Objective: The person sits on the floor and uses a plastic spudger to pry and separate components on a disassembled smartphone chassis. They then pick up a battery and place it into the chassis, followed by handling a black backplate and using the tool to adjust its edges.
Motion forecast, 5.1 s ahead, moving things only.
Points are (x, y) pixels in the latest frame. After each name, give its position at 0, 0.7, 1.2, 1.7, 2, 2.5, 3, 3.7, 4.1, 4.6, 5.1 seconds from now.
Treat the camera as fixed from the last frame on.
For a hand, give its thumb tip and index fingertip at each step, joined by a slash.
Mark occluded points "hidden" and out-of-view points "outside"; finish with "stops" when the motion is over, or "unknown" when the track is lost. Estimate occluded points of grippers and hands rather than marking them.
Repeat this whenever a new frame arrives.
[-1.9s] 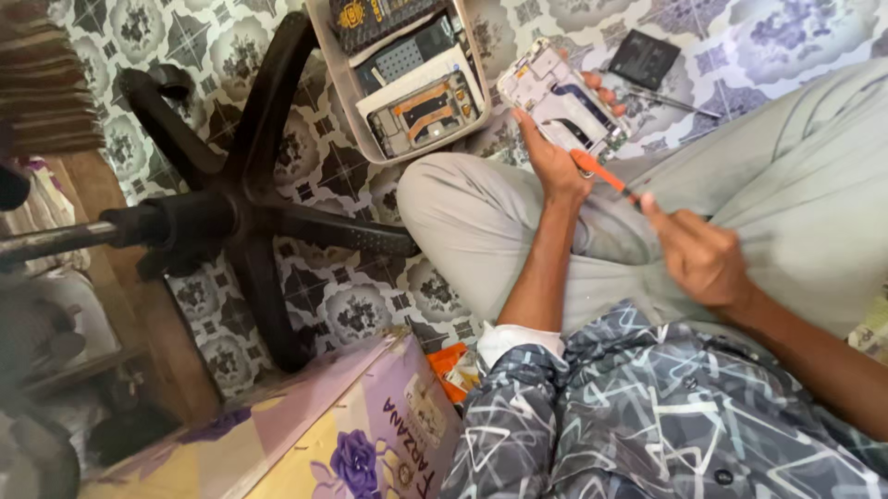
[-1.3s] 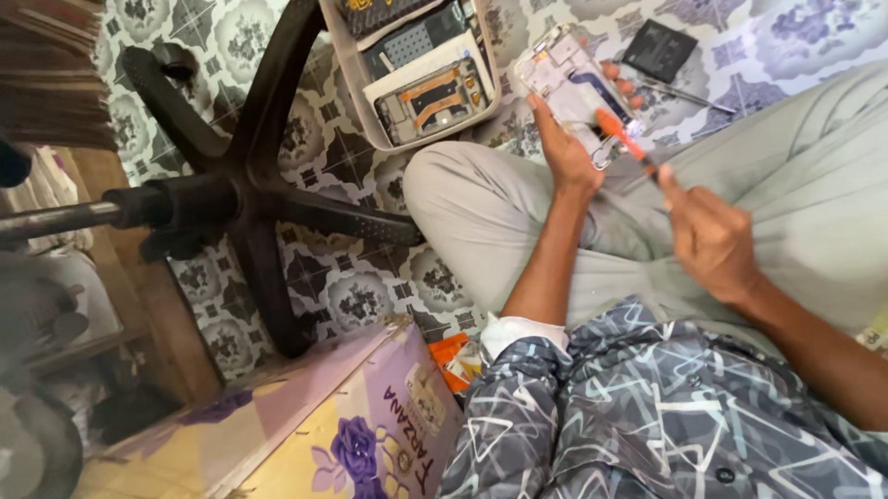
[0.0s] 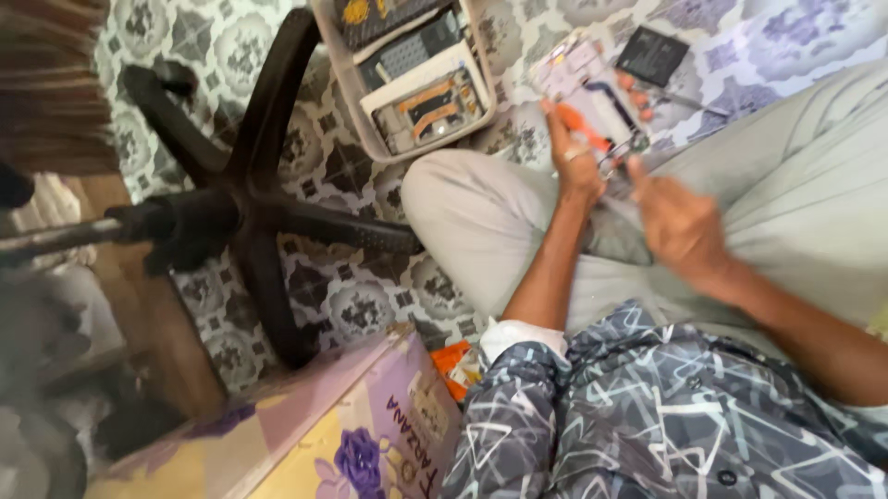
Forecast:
white smartphone chassis: (590, 103) (594, 101) (603, 98) (603, 110) (589, 110) (597, 101) (595, 114) (592, 101) (583, 100) (571, 103) (553, 110)
orange and black toothbrush: (608, 150) (621, 108) (632, 95) (639, 81) (609, 112) (607, 127) (605, 132) (625, 146) (639, 184) (628, 166) (650, 206)
left hand: (541, 101)/(593, 67) (544, 108)/(608, 91) (556, 115)/(612, 88) (552, 107)/(608, 88) (554, 117)/(591, 88) (558, 101)/(625, 88) (558, 102)/(607, 79) (556, 94)/(612, 82) (562, 97)/(601, 90) (552, 97)/(581, 89) (524, 105)/(556, 80)
right hand: (650, 179)/(646, 161) (645, 167)/(635, 134) (655, 152)/(643, 132) (654, 147)/(644, 115) (657, 149)/(649, 116) (657, 149)/(651, 147) (639, 169)/(632, 130) (655, 191)/(649, 151) (667, 223)/(659, 188) (659, 207)/(652, 170) (677, 242)/(670, 211)

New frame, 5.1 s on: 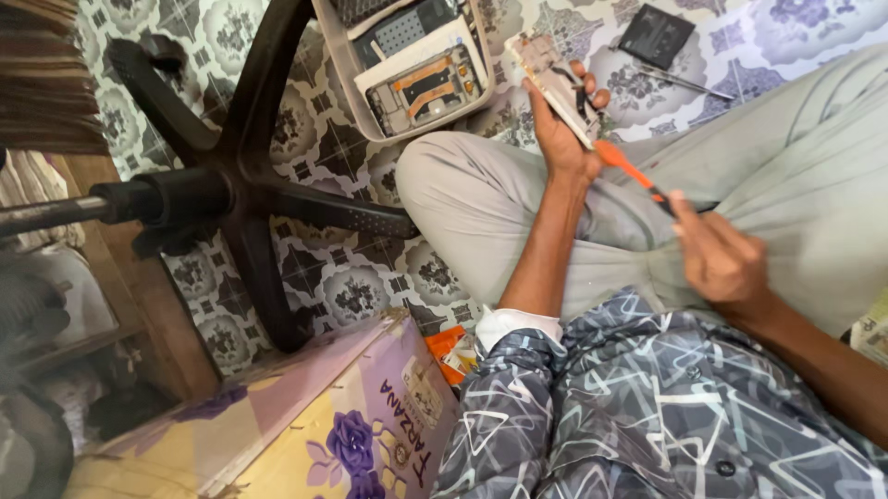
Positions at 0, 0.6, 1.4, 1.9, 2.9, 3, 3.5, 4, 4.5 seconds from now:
white smartphone chassis: (555, 90) (553, 91) (565, 82) (573, 79) (612, 87) (607, 81) (622, 87) stops
orange and black toothbrush: (652, 190) (645, 175) (667, 147) (720, 144) (692, 114) (695, 138) (687, 100) (671, 86) (685, 64)
left hand: (525, 85)/(559, 59) (510, 94)/(553, 59) (512, 92)/(570, 47) (513, 91)/(567, 45) (561, 77)/(624, 54) (561, 74)/(631, 47) (578, 78)/(627, 61) (580, 77)/(646, 58) (579, 74)/(651, 60)
right hand: (678, 227)/(673, 195) (674, 208)/(668, 174) (685, 202)/(672, 177) (724, 195)/(723, 162) (712, 157)/(711, 121) (715, 182)/(714, 146) (712, 148)/(709, 105) (696, 141)/(691, 104) (691, 123)/(686, 88)

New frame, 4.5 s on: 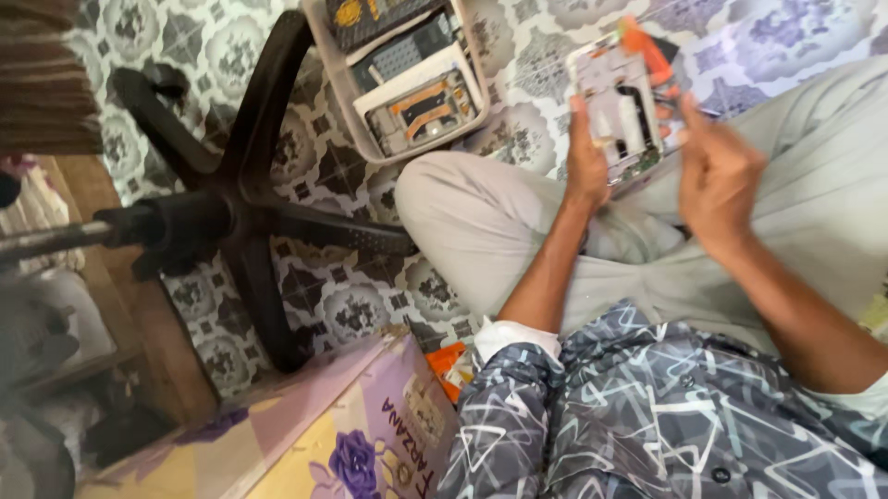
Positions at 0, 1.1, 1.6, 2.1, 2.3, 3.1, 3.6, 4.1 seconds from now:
white smartphone chassis: (616, 111) (616, 98) (612, 104) (613, 104) (613, 106) (614, 105) (590, 102) (577, 102)
orange and black toothbrush: (672, 86) (615, 134) (624, 127) (653, 124) (643, 139) (671, 144) (686, 160) (682, 160)
left hand: (570, 95)/(639, 82) (571, 101)/(641, 88) (568, 103)/(641, 89) (575, 99)/(621, 81) (568, 108)/(616, 84) (569, 91)/(644, 90) (544, 95)/(619, 81) (526, 102)/(595, 80)
right hand: (679, 141)/(673, 108) (664, 160)/(648, 129) (674, 151)/(669, 155) (699, 151)/(688, 143) (699, 165)/(685, 131) (724, 172)/(708, 160) (717, 204)/(702, 178) (707, 211)/(691, 184)

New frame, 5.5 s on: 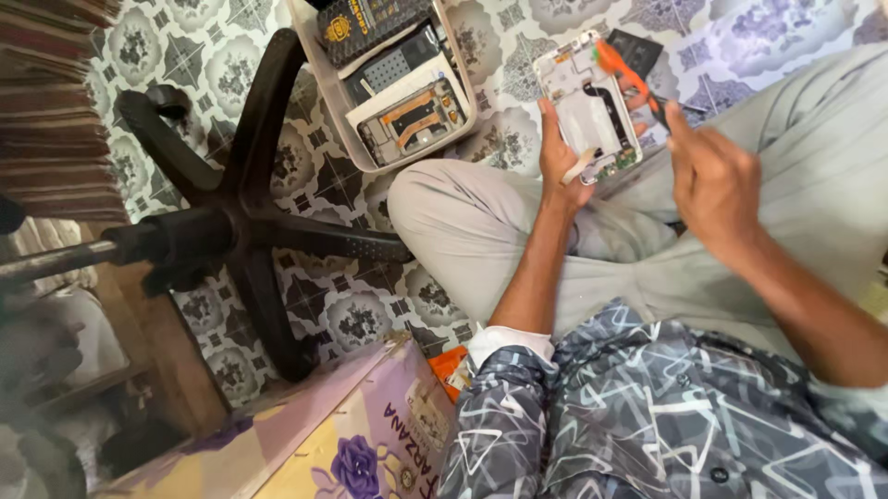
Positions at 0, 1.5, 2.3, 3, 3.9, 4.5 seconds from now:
white smartphone chassis: (588, 108) (598, 104) (598, 110) (600, 103) (607, 100) (599, 102)
orange and black toothbrush: (651, 97) (620, 124) (632, 97) (609, 123) (688, 69) (602, 132)
left hand: (538, 100)/(601, 79) (549, 101)/(616, 85) (553, 98)/(620, 89) (559, 100)/(631, 91) (563, 104)/(623, 93) (552, 102)/(619, 87)
right hand: (675, 142)/(673, 111) (672, 153)/(658, 123) (665, 139)/(655, 109) (657, 156)/(648, 125) (676, 135)/(681, 99) (644, 160)/(637, 123)

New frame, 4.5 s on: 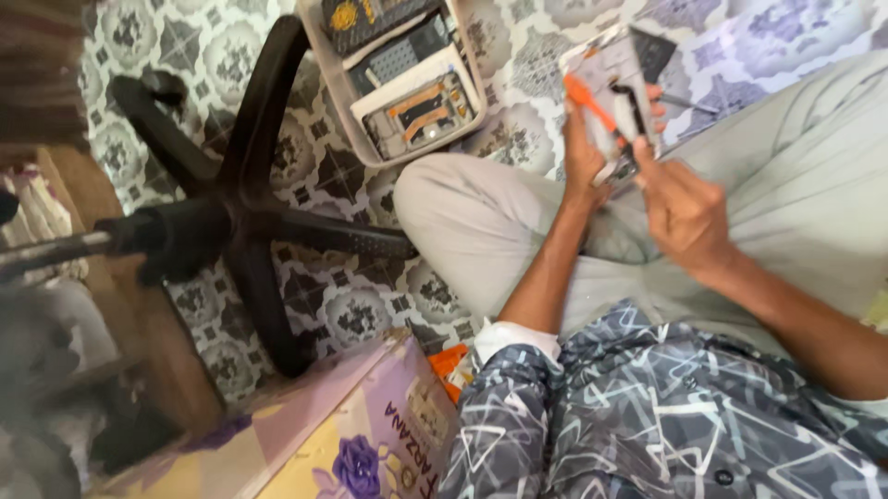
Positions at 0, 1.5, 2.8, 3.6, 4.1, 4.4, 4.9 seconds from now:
white smartphone chassis: (612, 101) (593, 102) (549, 115) (592, 102) (619, 106) stops
orange and black toothbrush: (616, 133) (645, 206) (665, 168) (672, 123) (689, 77) (702, 123) (663, 115)
left hand: (564, 100)/(632, 86) (523, 117)/(607, 88) (503, 123)/(558, 86) (540, 102)/(597, 74) (569, 98)/(641, 83) (575, 98)/(635, 88) (580, 100)/(637, 88)
right hand: (658, 162)/(653, 125) (676, 241)/(666, 208) (689, 220)/(678, 188) (691, 172)/(692, 136) (709, 135)/(711, 99) (714, 168)/(718, 131) (692, 157)/(685, 124)

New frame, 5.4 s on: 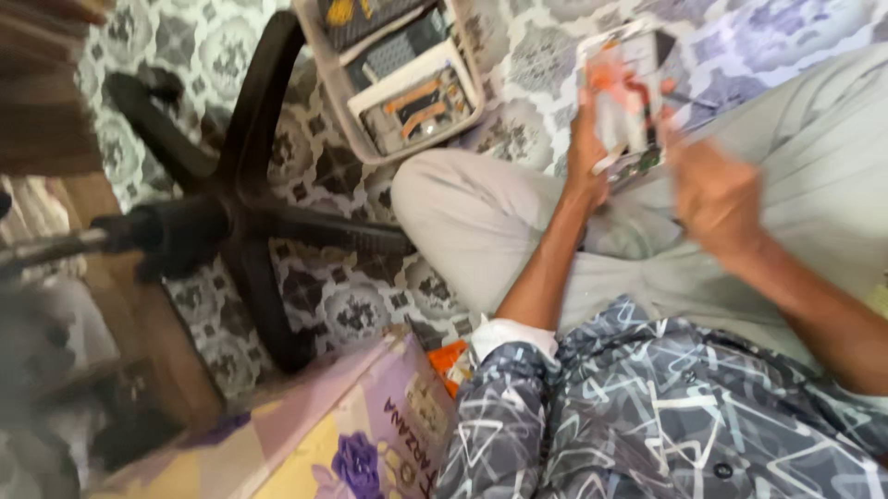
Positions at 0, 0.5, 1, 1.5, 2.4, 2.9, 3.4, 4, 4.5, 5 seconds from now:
white smartphone chassis: (620, 100) (612, 101) (624, 92) (645, 107) (645, 117) (646, 119) (642, 115) (638, 121) (547, 89) (619, 104)
orange and black toothbrush: (649, 111) (684, 94) (611, 134) (637, 78) (608, 104) (615, 92) (738, 37) (611, 107) (798, 11) (606, 75)
left hand: (579, 101)/(632, 88) (569, 99)/(630, 88) (585, 99)/(615, 89) (604, 98)/(647, 105) (613, 108)/(641, 123) (627, 110)/(648, 124) (632, 113)/(661, 101) (636, 117)/(644, 128) (549, 94)/(560, 74) (616, 108)/(622, 98)
right hand: (688, 153)/(681, 118) (692, 135)/(698, 120) (634, 133)/(630, 128) (647, 103)/(656, 98) (651, 102)/(653, 99) (648, 105)/(659, 95) (711, 79)/(719, 67) (656, 106)/(661, 98) (766, 17)/(768, 44) (620, 91)/(635, 81)

